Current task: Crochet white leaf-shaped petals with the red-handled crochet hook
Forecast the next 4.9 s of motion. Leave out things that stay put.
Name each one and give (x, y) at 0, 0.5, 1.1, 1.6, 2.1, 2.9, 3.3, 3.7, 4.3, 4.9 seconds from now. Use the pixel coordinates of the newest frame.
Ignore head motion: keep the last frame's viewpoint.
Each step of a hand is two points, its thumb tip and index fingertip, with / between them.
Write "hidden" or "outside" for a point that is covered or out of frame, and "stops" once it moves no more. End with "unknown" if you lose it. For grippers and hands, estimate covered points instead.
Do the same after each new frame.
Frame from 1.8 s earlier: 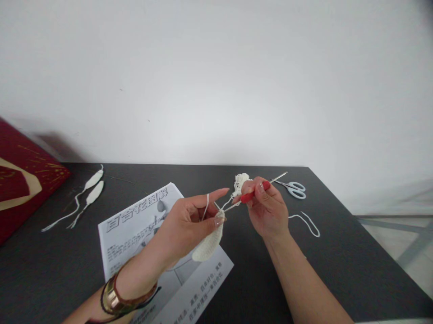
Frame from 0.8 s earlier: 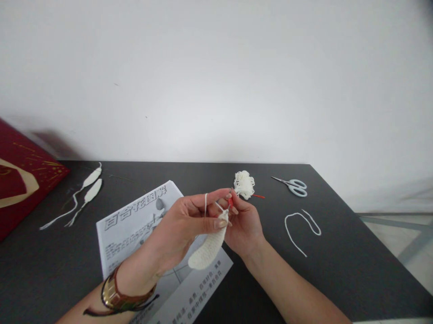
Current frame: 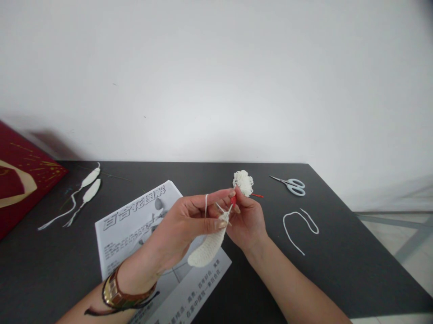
red-handled crochet hook: (233, 200) (250, 194) (258, 192) (261, 198) (250, 212) (231, 219) (248, 232) (262, 217) (264, 209) (233, 199)
white crocheted petal with wire: (210, 245) (209, 245) (208, 243) (206, 239) (203, 221) (205, 214) (204, 206) (196, 228) (196, 240) (213, 226)
left hand: (229, 221)/(230, 196) (230, 221)/(229, 192) (227, 219)/(227, 192) (225, 214)/(220, 215) (215, 199)/(213, 184) (210, 194)/(206, 174) (208, 195)/(211, 194) (214, 217)/(210, 221) (216, 231)/(225, 221) (224, 212)/(227, 194)
right hand: (234, 186)/(235, 196) (254, 180)/(250, 194) (261, 182)/(255, 195) (259, 192)/(248, 200) (232, 209)/(225, 205) (229, 224)/(216, 218) (233, 223)/(226, 218) (250, 215)/(242, 216) (258, 205)/(252, 215) (237, 189)/(231, 197)

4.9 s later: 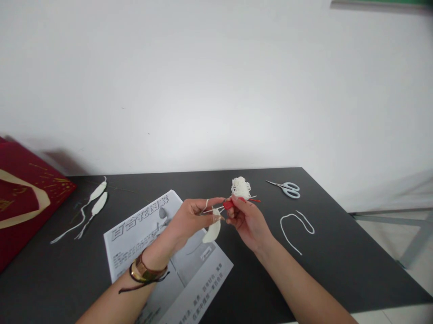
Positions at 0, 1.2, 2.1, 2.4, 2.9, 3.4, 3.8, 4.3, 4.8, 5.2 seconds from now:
red-handled crochet hook: (231, 204) (237, 211) (239, 201) (243, 220) (243, 209) (250, 209) (251, 210) (236, 205) (236, 204) (245, 207)
white crocheted petal with wire: (214, 229) (217, 243) (217, 228) (215, 225) (200, 234) (191, 243) (187, 250) (205, 240) (206, 243) (202, 250)
left hand: (222, 216)/(225, 200) (205, 205)/(196, 236) (222, 210)/(209, 180) (219, 206)/(206, 180) (211, 218)/(217, 190) (205, 231)/(218, 198) (202, 238)/(220, 206) (215, 227)/(223, 200) (220, 226)/(227, 199) (218, 236)/(230, 206)
right hand: (233, 195)/(228, 202) (234, 200)/(236, 210) (241, 193)/(234, 197) (232, 215)/(226, 209) (238, 209)/(232, 206) (249, 207)/(243, 209) (251, 209)/(244, 213) (236, 196)/(230, 203) (238, 196)/(231, 204) (244, 199)/(241, 207)

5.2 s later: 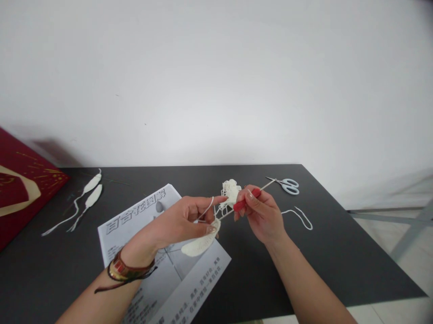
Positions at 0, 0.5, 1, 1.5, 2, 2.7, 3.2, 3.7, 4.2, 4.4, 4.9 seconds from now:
red-handled crochet hook: (246, 200) (252, 202) (256, 207) (241, 225) (236, 207) (228, 215) (256, 213) (261, 203) (240, 194) (235, 196) (233, 208)
white crocheted petal with wire: (201, 243) (199, 243) (199, 240) (200, 228) (205, 213) (208, 211) (201, 220) (200, 233) (214, 224) (217, 225) (217, 245)
left hand: (218, 229)/(230, 199) (216, 228)/(230, 203) (216, 225)/(227, 200) (214, 208)/(215, 185) (214, 197)/(215, 181) (211, 196)/(205, 176) (213, 205)/(207, 208) (214, 220)/(212, 224) (221, 211)/(223, 194) (224, 211)/(226, 193) (215, 219)/(209, 226)
right hand: (246, 192)/(242, 200) (252, 197)/(247, 204) (248, 206)/(241, 210) (228, 222)/(219, 219) (234, 211)/(225, 205) (226, 225)/(215, 212) (244, 213)/(236, 209) (257, 200)/(248, 208) (241, 188)/(234, 194) (238, 188)/(231, 194) (233, 194)/(233, 204)

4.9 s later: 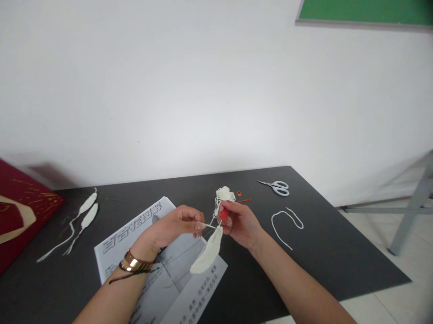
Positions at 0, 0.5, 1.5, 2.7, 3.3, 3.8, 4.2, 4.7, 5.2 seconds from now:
red-handled crochet hook: (223, 215) (224, 203) (235, 203) (234, 200) (250, 190) (274, 182) (317, 208) (289, 193) (238, 192)
white crocheted petal with wire: (209, 252) (201, 228) (216, 225) (221, 227) (240, 222) (268, 251) (298, 288) (266, 242) (214, 206)
bundle of white yarn: (224, 196) (224, 196) (224, 196) (224, 196) (217, 202) (210, 225) outside (184, 256) (196, 245)
left hand: (206, 227)/(201, 234) (207, 218)/(209, 210) (213, 222)/(203, 230) (203, 214)/(205, 214) (166, 194)/(176, 182) (200, 170)/(233, 185) unknown
right hand: (222, 202)/(223, 211) (229, 194)/(222, 199) (217, 207)/(221, 202) (219, 205)/(219, 203) (236, 197)/(236, 193) (249, 201)/(246, 194) (284, 227)/(276, 213) (260, 202)/(254, 195) (223, 187)/(225, 184)

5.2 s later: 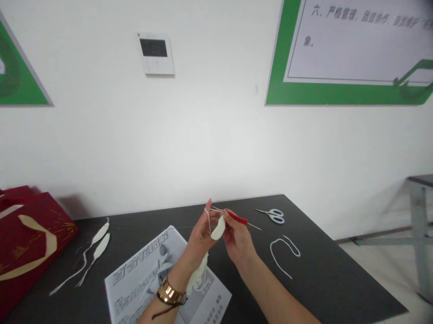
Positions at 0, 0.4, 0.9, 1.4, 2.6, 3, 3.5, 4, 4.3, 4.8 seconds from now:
red-handled crochet hook: (236, 217) (231, 219) (229, 220) (227, 222) (231, 220) (231, 220) (232, 220) (224, 235) (231, 226) (234, 225)
white crocheted petal with wire: (219, 229) (211, 224) (208, 230) (207, 230) (208, 230) (207, 231) (209, 232) (206, 232) stops
left hand: (223, 232)/(211, 200) (212, 217)/(201, 206) (211, 221)/(202, 209) (210, 223)/(200, 208) (209, 224)/(193, 206) (209, 224)/(190, 205) (210, 227)/(188, 208) (209, 223)/(191, 205) (208, 223)/(193, 202) (208, 225)/(190, 200)
right hand: (224, 213)/(226, 210) (218, 216)/(221, 214) (228, 214)/(227, 219) (225, 220)/(224, 220) (230, 219)/(227, 218) (231, 217)/(228, 217) (231, 217)/(228, 218) (224, 244)/(217, 234) (227, 227)/(225, 223) (232, 227)/(229, 223)

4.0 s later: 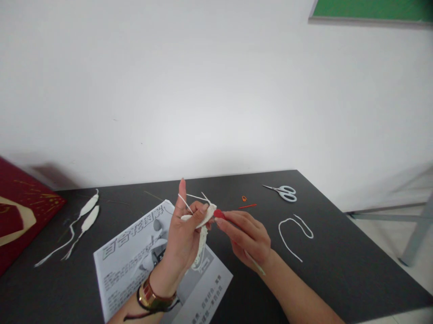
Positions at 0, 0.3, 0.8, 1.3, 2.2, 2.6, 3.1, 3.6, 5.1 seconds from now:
red-handled crochet hook: (229, 224) (238, 212) (243, 213) (250, 214) (255, 215) (259, 219) (250, 210) (236, 208) (262, 221)
white crocheted petal with wire: (203, 217) (202, 219) (199, 223) (196, 226) (193, 237) (194, 242) (195, 242) (204, 232) (200, 238)
left hand: (207, 207)/(184, 181) (205, 209)/(187, 178) (205, 212)/(181, 175) (202, 216)/(175, 173) (199, 227)/(184, 175) (200, 234)/(194, 178) (200, 234)/(193, 179) (213, 223)/(199, 179) (208, 228)/(206, 186)
right hand: (227, 234)/(218, 225) (233, 214)/(230, 209) (241, 215)/(236, 211) (246, 215)/(242, 212) (256, 217)/(252, 216) (260, 222)/(256, 221) (251, 206)/(247, 211) (236, 205)/(232, 208) (258, 220)/(254, 221)

